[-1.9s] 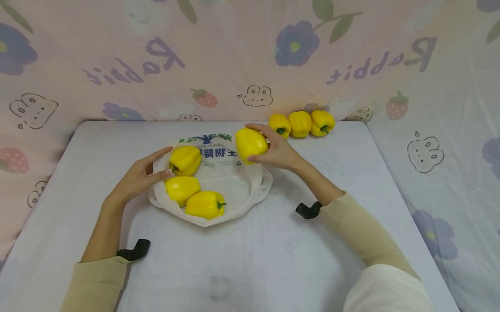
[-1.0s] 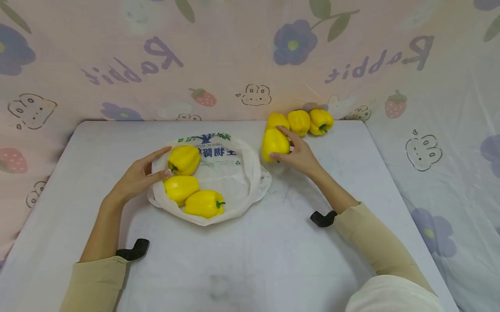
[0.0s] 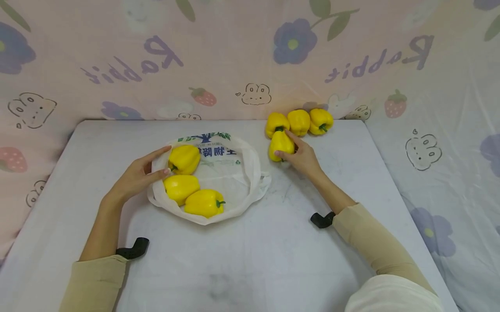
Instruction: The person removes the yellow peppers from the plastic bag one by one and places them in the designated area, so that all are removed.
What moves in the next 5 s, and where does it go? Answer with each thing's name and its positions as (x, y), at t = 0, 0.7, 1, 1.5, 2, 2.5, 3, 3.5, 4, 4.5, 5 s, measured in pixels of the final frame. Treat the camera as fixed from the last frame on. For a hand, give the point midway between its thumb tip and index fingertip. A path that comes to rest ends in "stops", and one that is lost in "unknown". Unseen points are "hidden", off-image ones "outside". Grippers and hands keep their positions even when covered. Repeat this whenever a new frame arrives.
yellow bell pepper: (204, 203) (204, 203) (204, 203) (204, 203) (204, 203) (204, 203) (204, 203) (203, 205) (203, 206) (207, 206) (218, 188)
left hand: (170, 159) (170, 160) (170, 161) (169, 164) (164, 167) (166, 169) stops
right hand: (283, 140) (282, 138) (276, 140) (260, 149) (243, 162) (224, 179) (210, 192) (199, 202) (198, 210) (201, 209) (213, 191)

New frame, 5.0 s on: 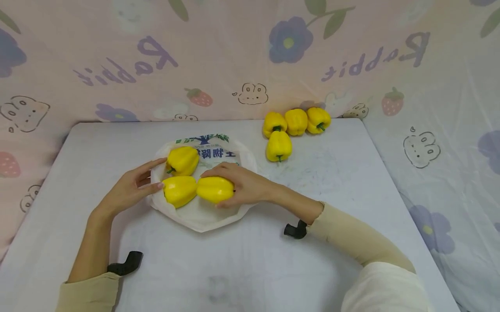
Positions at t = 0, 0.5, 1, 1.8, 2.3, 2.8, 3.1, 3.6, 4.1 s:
yellow bell pepper: (216, 190) (233, 162) (256, 146) (290, 129) (300, 127) (306, 135) (304, 140) stops
right hand: (211, 193) (229, 163) (252, 142) (287, 125) (301, 119) (309, 126) (308, 131) (305, 134) (307, 129)

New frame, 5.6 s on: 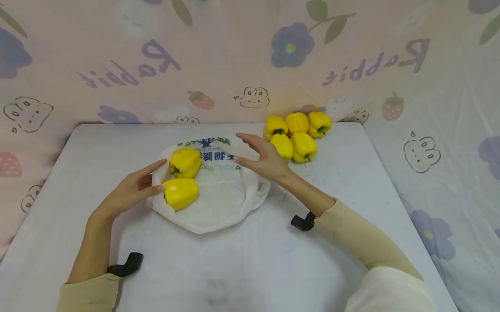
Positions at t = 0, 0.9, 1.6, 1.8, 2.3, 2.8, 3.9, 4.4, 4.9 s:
yellow bell pepper: (185, 163) (185, 163) (185, 163) (186, 163) (186, 163) (190, 161) (216, 150) (237, 142) (259, 134)
right hand: (237, 147) (205, 154) (194, 157) (192, 157) (189, 158) (194, 156) (221, 145) (242, 137) (264, 129)

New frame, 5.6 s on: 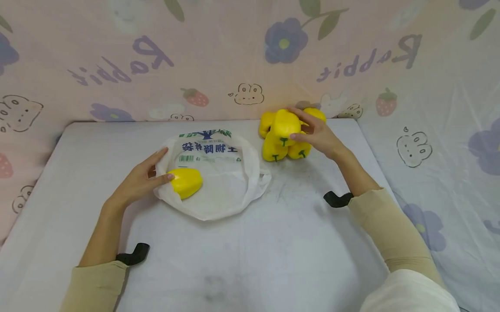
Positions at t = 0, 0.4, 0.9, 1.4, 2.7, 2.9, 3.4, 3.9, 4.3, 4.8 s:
yellow bell pepper: (286, 127) (297, 126) (313, 127) (321, 127) (320, 141) stops
right hand: (292, 120) (304, 119) (321, 119) (332, 119) (330, 135) (329, 136) (331, 132) (331, 128) (320, 127) (297, 133)

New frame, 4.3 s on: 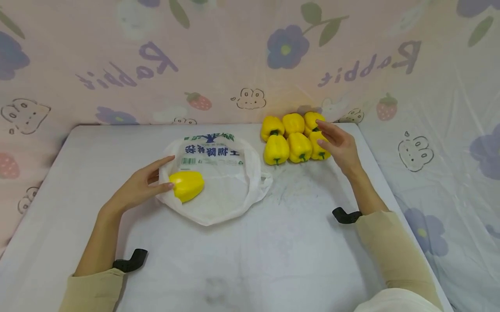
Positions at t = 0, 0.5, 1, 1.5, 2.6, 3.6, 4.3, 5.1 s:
yellow bell pepper: (187, 185) (187, 185) (187, 185) (187, 185) (187, 185) (186, 185) (187, 185) (206, 167)
right hand: (322, 130) (298, 136) (274, 145) (251, 155) (211, 172) (186, 181) (185, 181) (204, 162)

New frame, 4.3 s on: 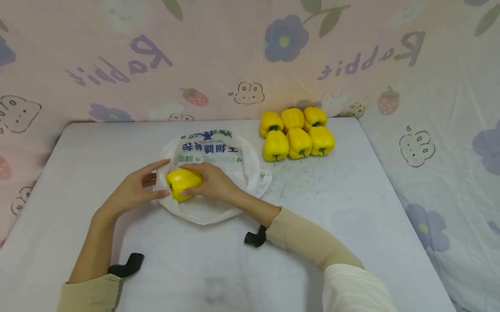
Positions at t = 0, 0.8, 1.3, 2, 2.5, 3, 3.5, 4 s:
yellow bell pepper: (184, 184) (203, 165) (228, 159) (264, 159) (280, 166) (287, 170) stops
left hand: (170, 177) (170, 177) (170, 177) (167, 174) (167, 175) (168, 170) stops
right hand: (181, 180) (201, 161) (227, 155) (266, 156) (282, 163) (289, 165) stops

